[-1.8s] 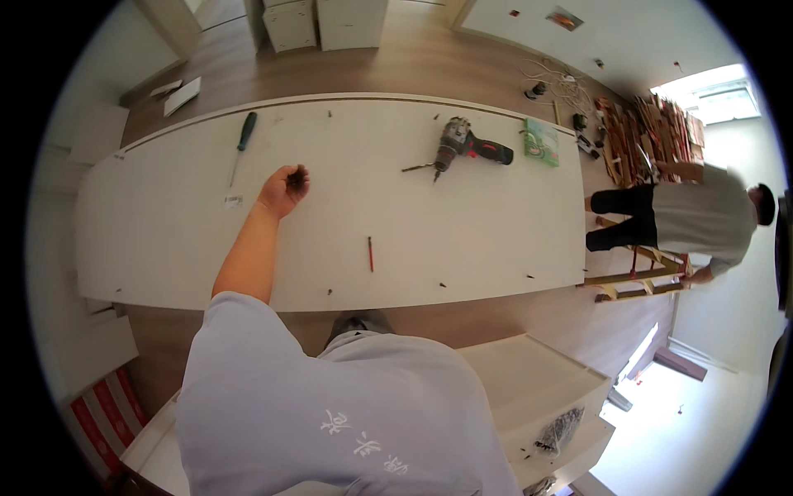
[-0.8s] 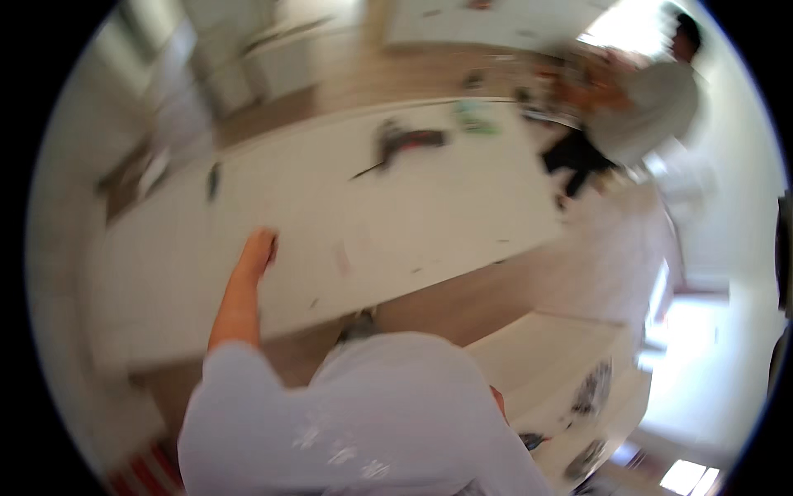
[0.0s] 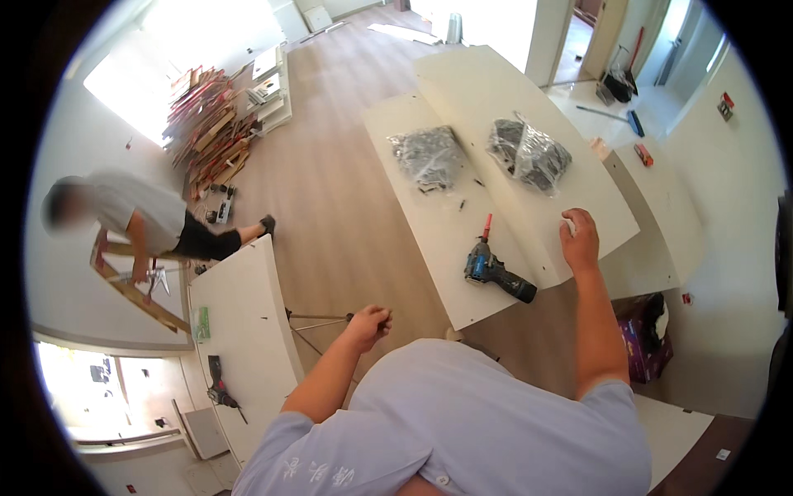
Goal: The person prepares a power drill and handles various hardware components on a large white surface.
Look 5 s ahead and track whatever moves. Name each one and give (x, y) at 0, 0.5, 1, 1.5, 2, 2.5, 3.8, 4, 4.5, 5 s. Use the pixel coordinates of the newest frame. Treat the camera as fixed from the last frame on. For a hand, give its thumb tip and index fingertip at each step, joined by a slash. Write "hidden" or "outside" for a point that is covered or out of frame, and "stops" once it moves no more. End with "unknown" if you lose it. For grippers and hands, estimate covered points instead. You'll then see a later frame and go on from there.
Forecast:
black and red cordless drill: (218, 384) (218, 384) (218, 384) (218, 384) (218, 384) (218, 384) (218, 384) (218, 384) (220, 387) (262, 369)
red pencil: (292, 441) (292, 441) (292, 441) (292, 441) (292, 441) (292, 441) (270, 431) (236, 422) hidden hidden
metal drill bit: (243, 415) (243, 415) (243, 415) (243, 415) (243, 415) (245, 413) (264, 424) (231, 425) hidden hidden
handful of dark screws: (384, 324) (452, 236) (478, 190) stops
left hand: (385, 307)/(389, 313) (446, 222)/(451, 229) (385, 333)/(385, 333) (378, 443)/(380, 443) (287, 438)/(288, 437) (257, 416)/(257, 417) (277, 427)/(281, 428) (243, 416)/(251, 417) (240, 395)/(243, 403) (276, 394)/(272, 392)
right hand: (562, 225)/(564, 217) (552, 234)/(554, 224) (557, 229)/(558, 219) (404, 310)/(397, 310) (369, 341)/(363, 337) (409, 361)/(407, 350) (401, 366)/(408, 355) (411, 368)/(417, 356) (450, 376)/(455, 368) (392, 353)/(393, 343)

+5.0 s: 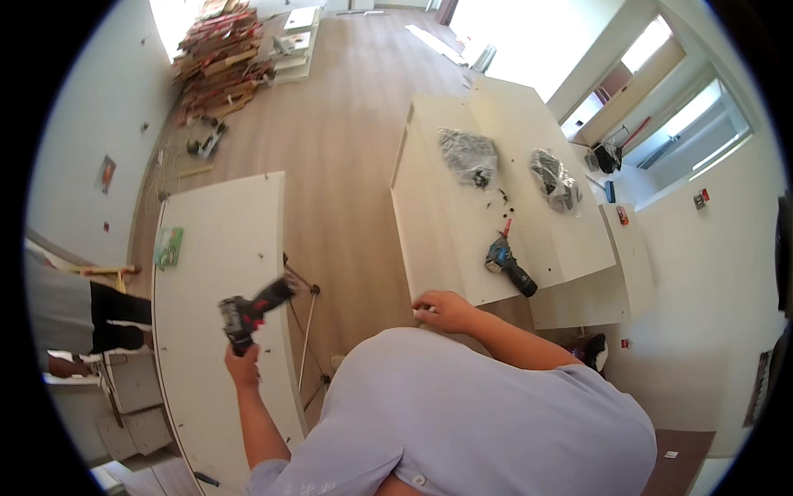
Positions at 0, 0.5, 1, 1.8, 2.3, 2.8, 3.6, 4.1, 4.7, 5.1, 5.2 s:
black and red cordless drill: (252, 312) (501, 267) (588, 237) (583, 217) (583, 215) hidden hidden (588, 226) stops
long teal-handled screwdriver: (208, 480) (208, 480) (208, 480) (208, 480) (208, 480) (208, 480) (208, 480) (208, 480) (219, 471) (235, 445) (233, 437)
red pencil: hidden hidden (422, 285) (472, 237) (491, 231) stops
metal drill bit: hidden hidden (427, 276) (478, 230) (497, 220) stops
left hand: (254, 347)/(247, 345) (459, 285)/(443, 275) (414, 289)/(416, 296) (461, 247)/(454, 233) (377, 338)/(370, 335) (369, 408)/(364, 407) (302, 478)/(302, 489) (224, 488)/(230, 494) (241, 476)/(242, 480) (261, 452)/(262, 457) (260, 442)/(261, 446)
right hand: (419, 315)/(417, 307) (511, 304)/(510, 276) (578, 259)/(584, 257) (580, 237)/(587, 229) (581, 235)/(588, 228) (579, 187)/(580, 177) (422, 287)/(415, 277) (436, 300)/(432, 289) (421, 294)/(421, 286) (273, 257)/(271, 253) (239, 255)/(233, 251)

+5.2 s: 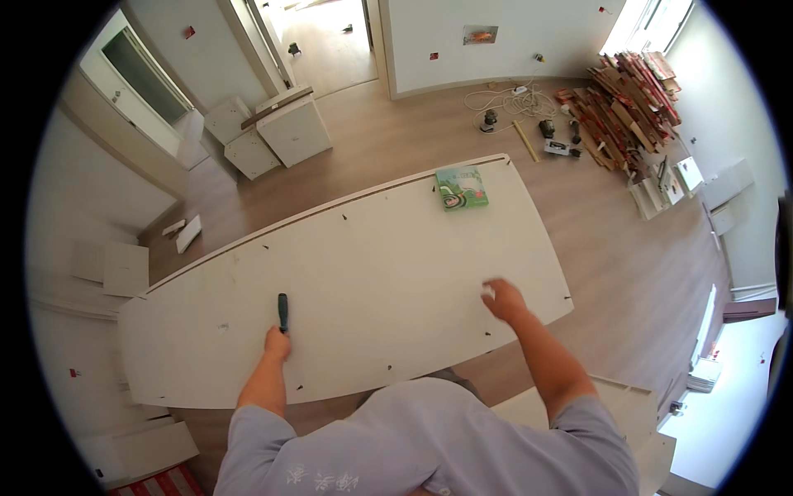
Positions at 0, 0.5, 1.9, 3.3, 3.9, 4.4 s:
long teal-handled screwdriver: (283, 315) (314, 316) (312, 298) (621, 400) (615, 451) (615, 456)
flat green box: (461, 188) (463, 209) (485, 402) outside stops
left hand: (287, 334)/(282, 333) (314, 337)/(307, 336) (308, 313)/(306, 308) (609, 398)/(608, 389) (626, 442)/(626, 438) (638, 406)/(633, 406)
right hand: (484, 297)/(487, 285) (458, 251)/(466, 220) (490, 419)/(484, 416) (580, 482)/(579, 475) outside outside

